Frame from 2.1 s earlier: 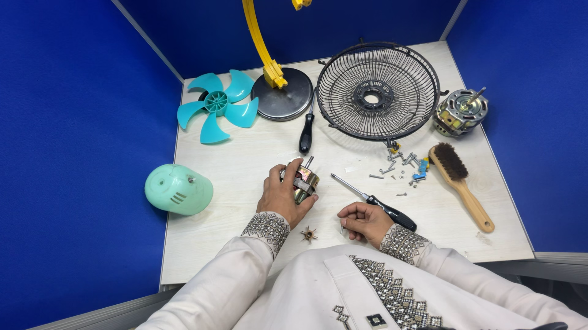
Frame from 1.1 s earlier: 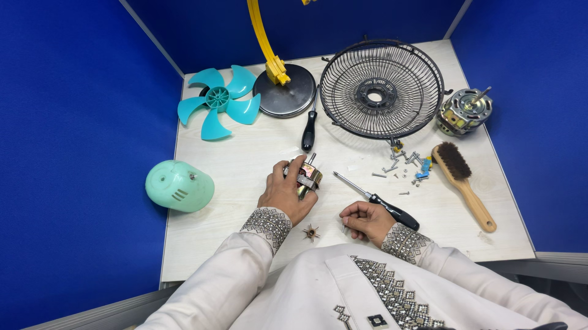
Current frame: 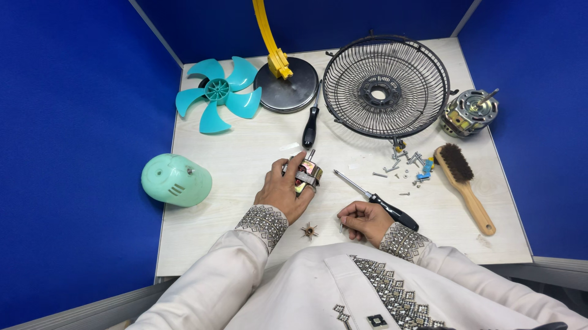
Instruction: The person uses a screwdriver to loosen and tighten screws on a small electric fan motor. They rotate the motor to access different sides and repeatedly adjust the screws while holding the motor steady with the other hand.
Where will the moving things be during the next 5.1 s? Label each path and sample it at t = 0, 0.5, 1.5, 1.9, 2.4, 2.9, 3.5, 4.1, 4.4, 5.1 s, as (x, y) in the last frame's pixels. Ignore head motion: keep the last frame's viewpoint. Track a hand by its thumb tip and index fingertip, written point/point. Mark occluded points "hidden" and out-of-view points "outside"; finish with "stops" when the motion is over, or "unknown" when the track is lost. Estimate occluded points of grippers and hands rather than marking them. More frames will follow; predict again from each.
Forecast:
small brass-colored fan motor with copper windings: (306, 174) (306, 176) (319, 178) (317, 176) (316, 173) (317, 172) (316, 176) (317, 177) (322, 180) (323, 186)
thin silver screw: (341, 225) (341, 225) (342, 222) (339, 176) (333, 164) (328, 169) (328, 176) hidden hidden hidden
left hand: (311, 191)/(301, 152) (312, 190)/(303, 153) (325, 194)/(315, 156) (322, 192)/(312, 150) (325, 189)/(308, 147) (325, 187)/(309, 147) (327, 203)/(308, 149) (321, 183)/(302, 147) (327, 189)/(322, 159) (323, 179)/(320, 169)
right hand: (343, 221)/(340, 219) (343, 220)/(340, 219) (344, 217)/(340, 216) (344, 182)/(340, 180) (335, 156)/(335, 153) (331, 168)/(330, 165) (336, 186)/(329, 173) (337, 181)/(327, 160) (340, 199)/(338, 172) (373, 168)/(375, 161)

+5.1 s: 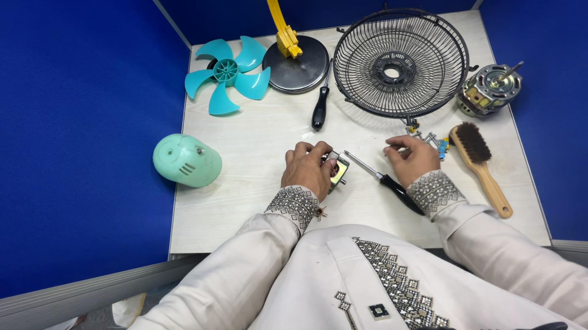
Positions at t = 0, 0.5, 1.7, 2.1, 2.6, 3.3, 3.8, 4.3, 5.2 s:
right hand: (385, 153)/(388, 145) (398, 151)/(401, 148) (346, 157)/(347, 159) (346, 157)/(346, 159) (342, 156)/(347, 162) (342, 156)/(342, 157) (340, 154)/(340, 155) stops

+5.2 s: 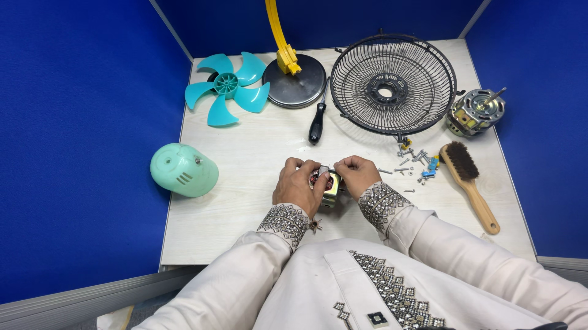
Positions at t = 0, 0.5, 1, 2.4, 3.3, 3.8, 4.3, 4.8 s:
right hand: (336, 165)/(336, 169) (335, 165)/(337, 169) (336, 163)/(338, 169) (335, 160)/(336, 164) (325, 187)/(337, 159) (323, 193)/(337, 162) (323, 185)/(332, 162) (328, 183)/(339, 156)

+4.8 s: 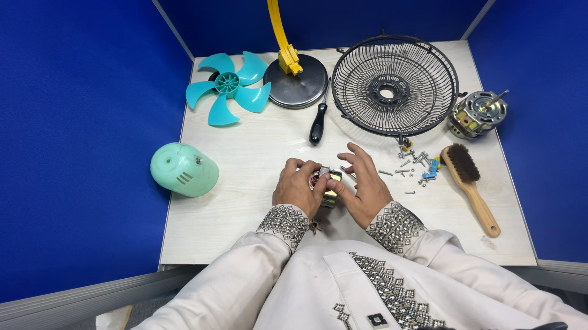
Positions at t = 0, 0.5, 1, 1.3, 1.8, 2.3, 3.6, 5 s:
right hand: (329, 183)/(341, 157) (327, 190)/(337, 165) (327, 192)/(333, 168) (324, 189)/(338, 155) (329, 187)/(339, 164) (328, 186)/(339, 160) (324, 192)/(335, 167) (323, 195)/(334, 167)

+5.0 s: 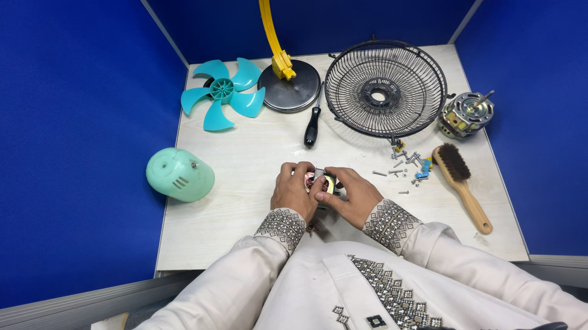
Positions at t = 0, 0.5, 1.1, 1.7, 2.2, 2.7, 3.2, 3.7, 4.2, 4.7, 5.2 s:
right hand: (318, 196)/(329, 168) (319, 197)/(329, 165) (320, 202)/(332, 165) (319, 204)/(329, 168) (319, 207)/(328, 169) (321, 203)/(327, 167) (331, 170)/(331, 173) stops

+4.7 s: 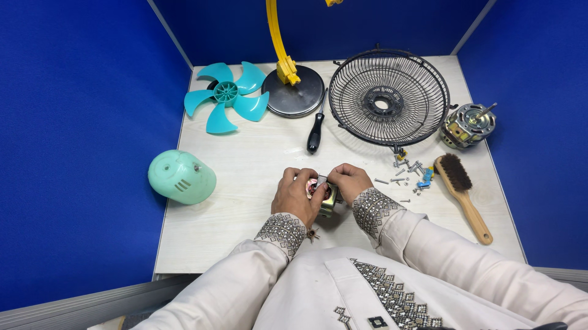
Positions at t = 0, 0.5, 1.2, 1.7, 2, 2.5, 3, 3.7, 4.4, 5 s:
small brass-colored fan motor with copper windings: (322, 193) (323, 193) (323, 192) (322, 192) (323, 192) (322, 192) (322, 194) (328, 192) (315, 183) (314, 175)
left hand: (324, 188)/(315, 177) (325, 187)/(315, 177) (325, 186)/(315, 175) (324, 187)/(316, 177) (324, 187)/(316, 177) (323, 187)/(315, 176) (322, 190)/(315, 178) (334, 208)/(325, 175) (331, 205)/(327, 190) (322, 193)/(325, 184)
right hand: (330, 176)/(330, 179) (331, 174)/(331, 177) (331, 195)/(331, 178) (328, 191)/(332, 179) (328, 199)/(333, 181) (328, 214)/(330, 179) (326, 213)/(331, 180) (340, 226)/(342, 186) (344, 228)/(347, 201) (353, 217)/(362, 199)

